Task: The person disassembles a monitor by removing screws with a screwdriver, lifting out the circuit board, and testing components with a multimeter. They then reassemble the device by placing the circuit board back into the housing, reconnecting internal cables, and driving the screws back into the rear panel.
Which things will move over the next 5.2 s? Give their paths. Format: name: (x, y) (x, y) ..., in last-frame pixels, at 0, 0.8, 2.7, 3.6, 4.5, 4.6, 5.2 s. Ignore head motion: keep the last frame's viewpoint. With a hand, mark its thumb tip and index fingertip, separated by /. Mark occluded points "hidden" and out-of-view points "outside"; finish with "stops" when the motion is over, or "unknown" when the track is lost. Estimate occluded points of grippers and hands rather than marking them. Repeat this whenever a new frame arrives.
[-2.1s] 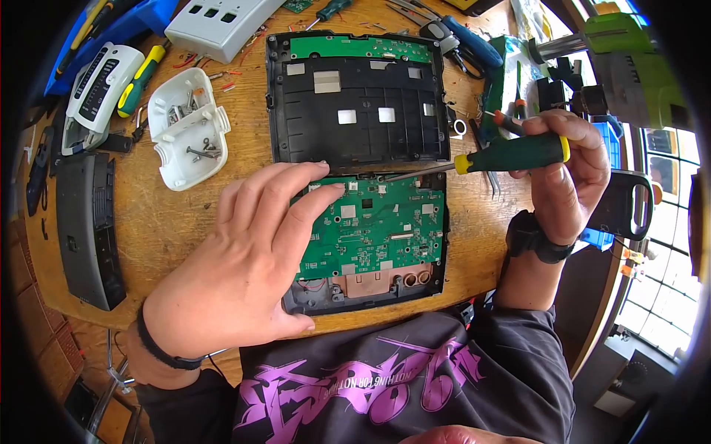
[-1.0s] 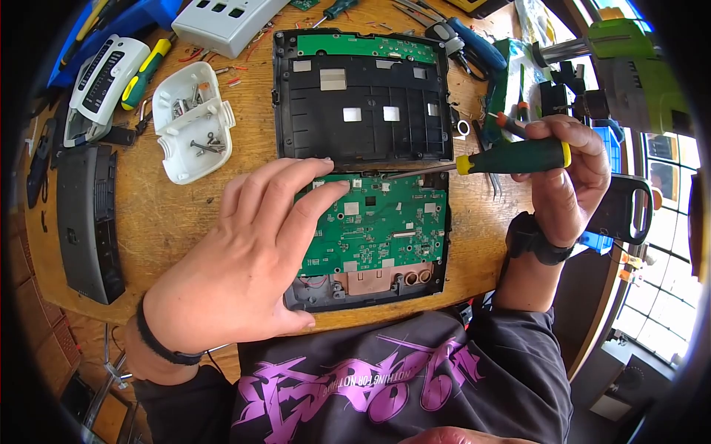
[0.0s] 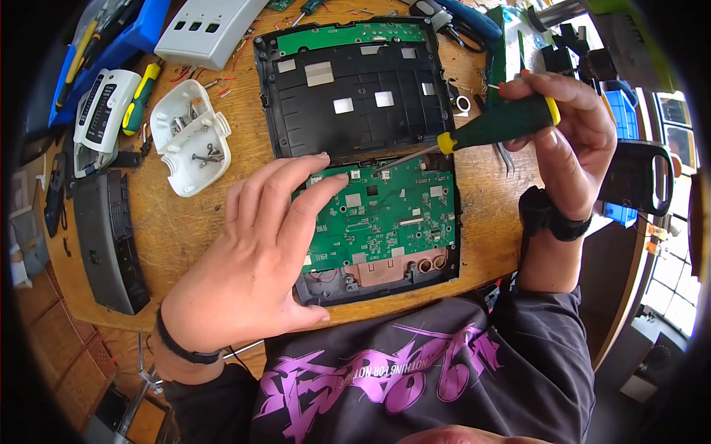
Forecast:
green and yellow screwdriver: (480, 131) (487, 116) (480, 108) (477, 106) (486, 105) (490, 104) (490, 118)
right hand: (543, 133)/(531, 70) (547, 114)/(530, 60) (536, 94)/(517, 54) (532, 91)/(514, 53) (542, 95)/(525, 53) (549, 97)/(532, 53) (550, 114)/(536, 62)

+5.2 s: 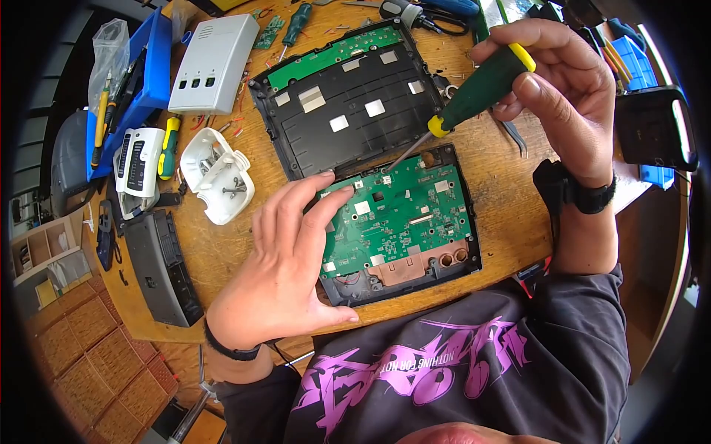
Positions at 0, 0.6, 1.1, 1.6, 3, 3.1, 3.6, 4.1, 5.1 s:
green and yellow screwdriver: (462, 104) (458, 104) (463, 121) (443, 159) (417, 146) (416, 169) (382, 178) (393, 194) (392, 183)
right hand: (523, 81)/(496, 29) (520, 84)/(493, 32) (528, 114)/(501, 48) (490, 176)/(482, 86) (420, 203)/(389, 76) (456, 206)/(380, 120) (366, 226)/(362, 136) (383, 306)/(497, 200) (370, 276)/(408, 185)

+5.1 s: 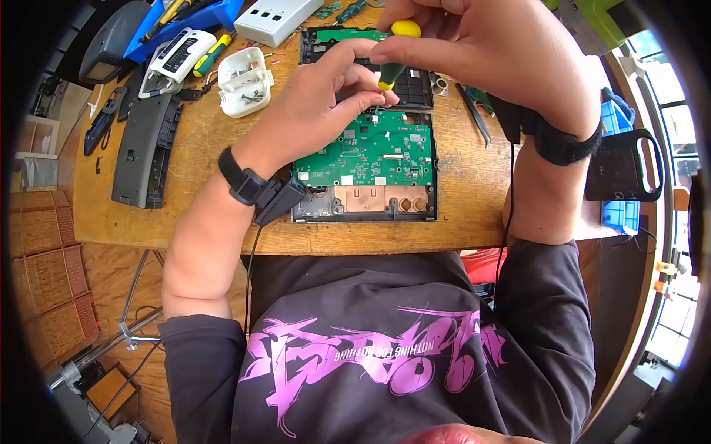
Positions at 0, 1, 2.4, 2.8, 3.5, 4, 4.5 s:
green and yellow screwdriver: (390, 73) (382, 75) (382, 47) (307, 9) (233, 50) (224, 62) (232, 58)
left hand: (383, 100)/(380, 55) (378, 99)/(377, 56) (363, 115)/(358, 108) stops
right hand: (377, 56)/(406, 30) (377, 54)/(379, 28) (390, 20)/(392, 4) outside (233, 43)/(241, 15) (228, 56)/(233, 26) (237, 52)/(244, 20)

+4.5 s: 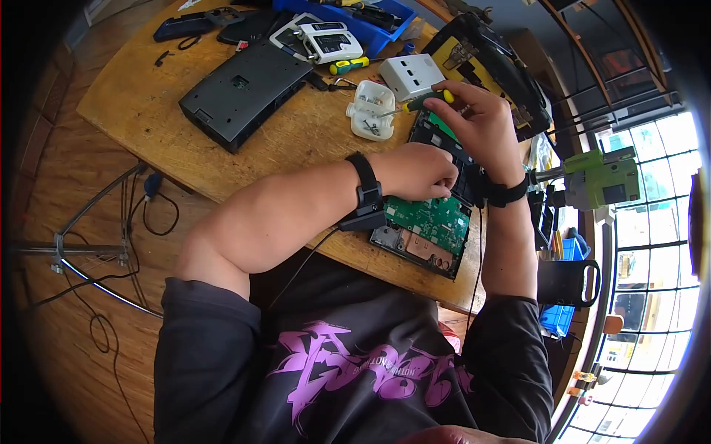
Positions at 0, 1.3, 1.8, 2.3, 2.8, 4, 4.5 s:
green and yellow screwdriver: (417, 103) (561, 142) (562, 149) (559, 150) (551, 150) (541, 148) (544, 153)
left hand: (444, 193)/(440, 187) (383, 115)/(364, 105) (376, 111)/(368, 107) (383, 112)/(372, 108) (379, 107)/(368, 103) (385, 109)/(380, 106) (380, 107)/(377, 104)
right hand: (430, 107)/(441, 89) (573, 145)/(580, 139) (572, 149)/(579, 146) (569, 149)/(576, 144) (564, 148)/(568, 142) (557, 146)/(562, 141) (558, 150)/(562, 144)

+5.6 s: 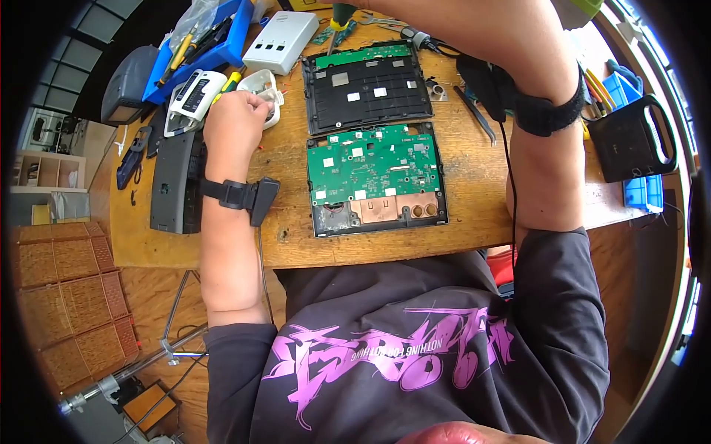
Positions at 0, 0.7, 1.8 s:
green and yellow screwdriver: (341, 16) (330, 22) (327, 23)
left hand: (267, 106)/(258, 109) (248, 99)/(245, 102) (263, 115)/(255, 115)

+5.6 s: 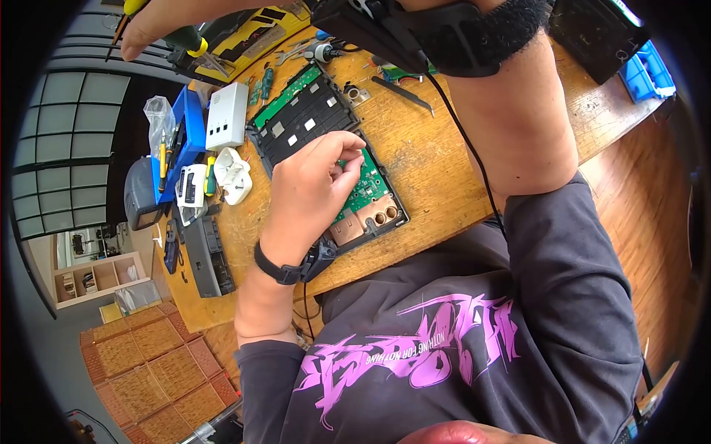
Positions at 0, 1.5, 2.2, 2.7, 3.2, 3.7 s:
left hand: (356, 162)/(358, 146) (353, 161)/(357, 130) (353, 163)/(358, 126) stops

